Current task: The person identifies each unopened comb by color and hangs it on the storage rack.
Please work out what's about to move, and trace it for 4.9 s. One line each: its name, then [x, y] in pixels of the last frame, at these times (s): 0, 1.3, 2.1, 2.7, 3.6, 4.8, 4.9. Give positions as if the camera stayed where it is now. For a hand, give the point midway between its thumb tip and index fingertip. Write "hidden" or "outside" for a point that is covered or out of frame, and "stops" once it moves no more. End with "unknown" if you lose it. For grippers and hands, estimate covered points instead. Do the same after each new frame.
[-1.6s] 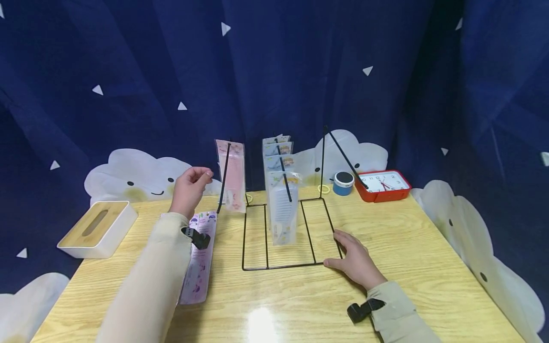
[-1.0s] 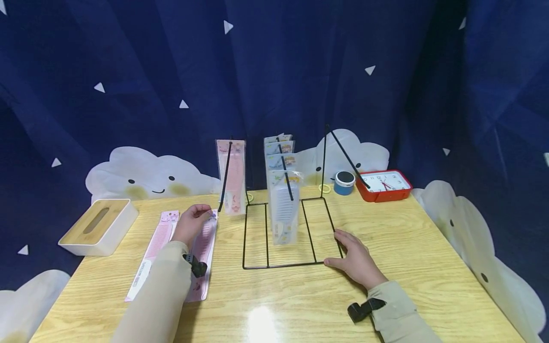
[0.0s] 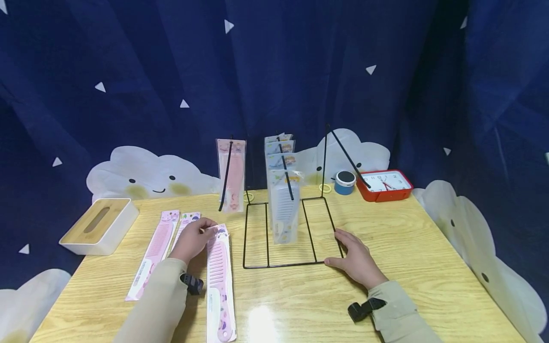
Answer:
pink comb in clear packaging: [220, 283] [221, 262] [229, 241] [238, 211] [234, 190] stops
pink comb in clear packaging: [183, 227] hidden hidden hidden hidden [187, 252] [189, 254]
left hand: [219, 228] [216, 209] [222, 192] [227, 168] [221, 159] [198, 218] [197, 219]

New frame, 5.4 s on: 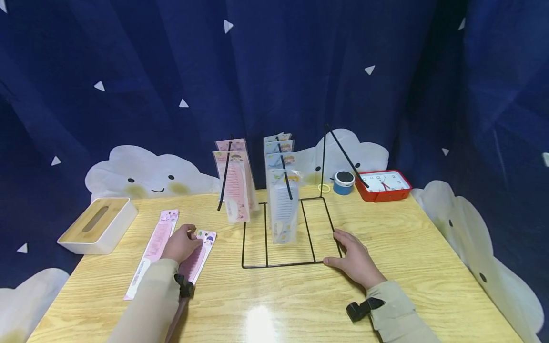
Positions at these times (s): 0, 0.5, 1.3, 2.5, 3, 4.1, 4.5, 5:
pink comb in clear packaging: [192, 270] [188, 278] [198, 284] [225, 256] [232, 231] [235, 202] stops
pink comb in clear packaging: [153, 252] [153, 252] [153, 252] [153, 252] [153, 252] [153, 252] [153, 252] [163, 242]
left hand: [200, 234] [202, 235] [206, 224] [217, 202] [220, 185] [204, 179] [184, 192] [167, 214]

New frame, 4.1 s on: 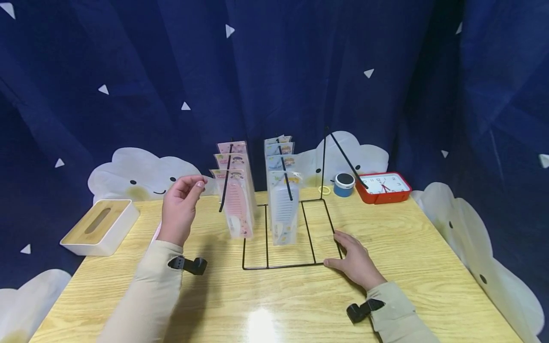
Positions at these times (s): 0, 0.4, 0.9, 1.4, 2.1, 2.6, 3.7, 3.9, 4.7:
pink comb in clear packaging: [157, 233] [157, 233] [166, 241] [170, 260] [180, 274] [202, 275] [239, 244] [242, 236] hidden
left hand: [206, 180] [185, 194] [169, 215] [174, 232] [194, 229] [205, 223] [219, 207] [220, 201] unknown

